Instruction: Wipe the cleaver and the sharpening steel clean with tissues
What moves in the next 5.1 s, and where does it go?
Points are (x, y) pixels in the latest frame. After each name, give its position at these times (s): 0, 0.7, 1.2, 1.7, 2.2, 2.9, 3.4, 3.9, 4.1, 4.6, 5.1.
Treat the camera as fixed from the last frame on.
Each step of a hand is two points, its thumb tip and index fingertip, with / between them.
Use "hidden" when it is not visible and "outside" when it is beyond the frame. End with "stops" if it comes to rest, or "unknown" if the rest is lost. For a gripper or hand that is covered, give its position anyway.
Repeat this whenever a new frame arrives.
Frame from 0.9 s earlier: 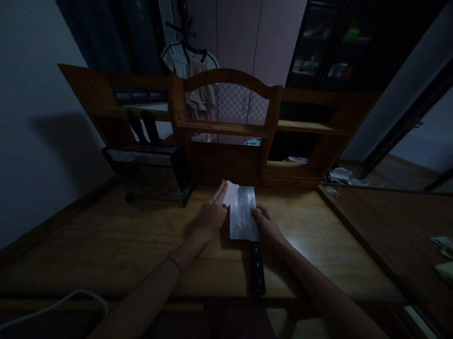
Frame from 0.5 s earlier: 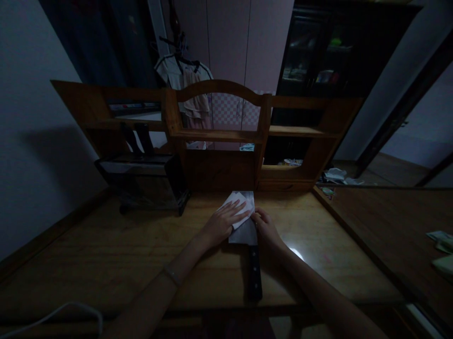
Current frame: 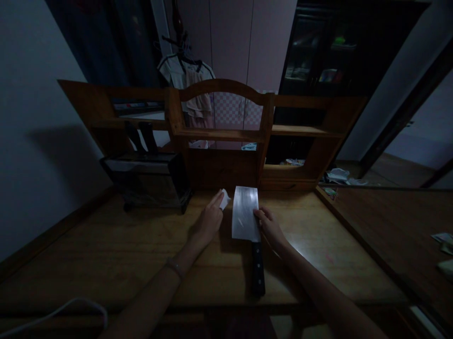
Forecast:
steel cleaver with black handle: (248, 229) (245, 245) (245, 238) (247, 236) (251, 226) (253, 230) (252, 221) (252, 225) (252, 222) stops
white tissue: (224, 199) (238, 204) (225, 200) (243, 206) (237, 202) (246, 211) (233, 198) (243, 206) (239, 205) (228, 204) (233, 213)
left hand: (217, 210)/(227, 192) (228, 215)/(246, 199) (218, 210)/(231, 194) (230, 216)/(252, 203) (225, 216)/(244, 202) (236, 223)/(259, 216) (220, 212)/(237, 194) (232, 219)/(255, 210) (228, 217)/(249, 205) (223, 207)/(227, 192) (227, 198)/(226, 188)
right hand: (255, 209)/(253, 212) (244, 218)/(243, 220) (249, 214)/(247, 216) (251, 212)/(248, 213) (259, 207)/(258, 211) (261, 207)/(258, 208) (263, 206)/(260, 207) (261, 206)/(259, 206) (262, 205)/(259, 207) stops

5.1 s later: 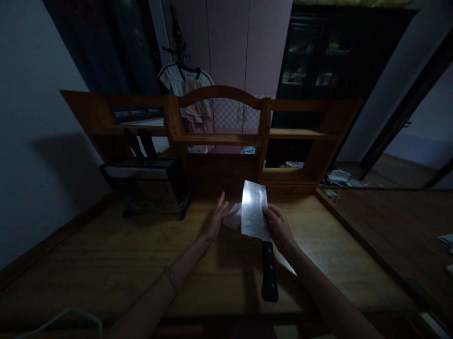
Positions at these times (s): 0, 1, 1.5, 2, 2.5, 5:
steel cleaver with black handle: (256, 226) (245, 218) (226, 227) stops
white tissue: (233, 218) hidden hidden hidden (262, 193) (241, 220)
left hand: (227, 203)/(225, 192) (219, 204)/(226, 205) unknown
right hand: (265, 208)/(262, 211) (223, 219)/(218, 209) (217, 209)/(221, 208) (236, 216)/(238, 208) (266, 195)/(266, 188) (254, 227)/(238, 229)

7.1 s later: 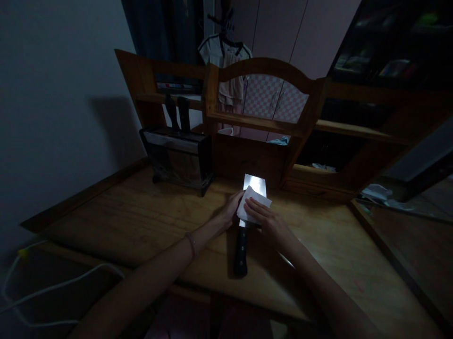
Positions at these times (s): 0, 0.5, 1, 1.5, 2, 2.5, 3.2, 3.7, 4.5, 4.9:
steel cleaver with black handle: (246, 219) (250, 215) (250, 218) (249, 221) (254, 217) (256, 231) (256, 228) (258, 227) (256, 229) (257, 231)
white tissue: (253, 204) (275, 197) (253, 205) (257, 204) (279, 194) (258, 196) (269, 202) (282, 185) (278, 203) (273, 189)
right hand: (263, 222)/(244, 206) (281, 212)/(267, 198) (257, 219)/(241, 203) (263, 218)/(246, 201) (285, 209)/(272, 195) (265, 215)/(252, 197) (275, 214)/(261, 203) (290, 206)/(280, 185) (282, 211)/(276, 209) (284, 205)/(272, 188)

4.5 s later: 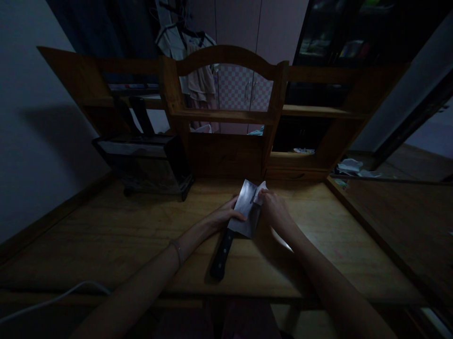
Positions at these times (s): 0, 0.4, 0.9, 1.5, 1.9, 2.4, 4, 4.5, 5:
steel cleaver with black handle: (241, 222) (242, 224) (238, 226) (239, 220) (242, 219) (237, 221) (238, 210) stops
white tissue: (260, 193) (252, 181) (254, 190) (262, 196) (279, 182) (248, 190) (263, 190) (235, 203) hidden
left hand: (246, 220)/(251, 199) (248, 221)/(252, 202) (246, 222)/(253, 203) (245, 218)/(248, 197) (246, 218)/(247, 196) (245, 214)/(247, 195) (238, 212)/(239, 188) (234, 192)/(238, 193) (234, 194)/(240, 187)
right hand: (265, 200)/(259, 199) (264, 194)/(250, 179) (264, 200)/(252, 186) (265, 203)/(260, 199) (283, 194)/(278, 183) (255, 202)/(242, 191) (271, 199)/(260, 192) (250, 214)/(229, 204) unknown

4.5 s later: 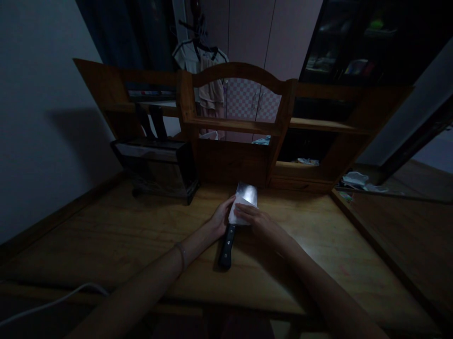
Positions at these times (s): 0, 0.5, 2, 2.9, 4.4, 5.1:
white tissue: (240, 210) hidden (262, 199) (261, 200) (259, 205) (261, 205)

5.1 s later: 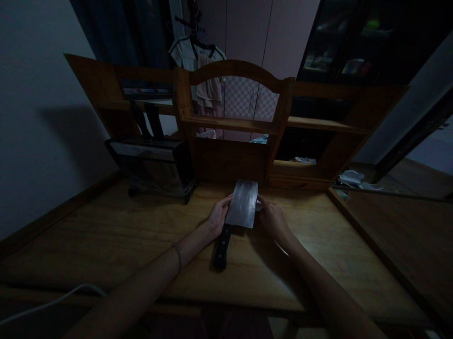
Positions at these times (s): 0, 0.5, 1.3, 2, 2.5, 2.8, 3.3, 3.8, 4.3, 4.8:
right hand: (265, 211)/(255, 195) (265, 212)/(256, 195) (266, 213)/(255, 196) (265, 212)/(255, 199) (265, 212)/(255, 199) (266, 212)/(256, 198) (265, 212)/(255, 204) (265, 210)/(255, 204) (265, 211)/(255, 204) (264, 212)/(255, 210)

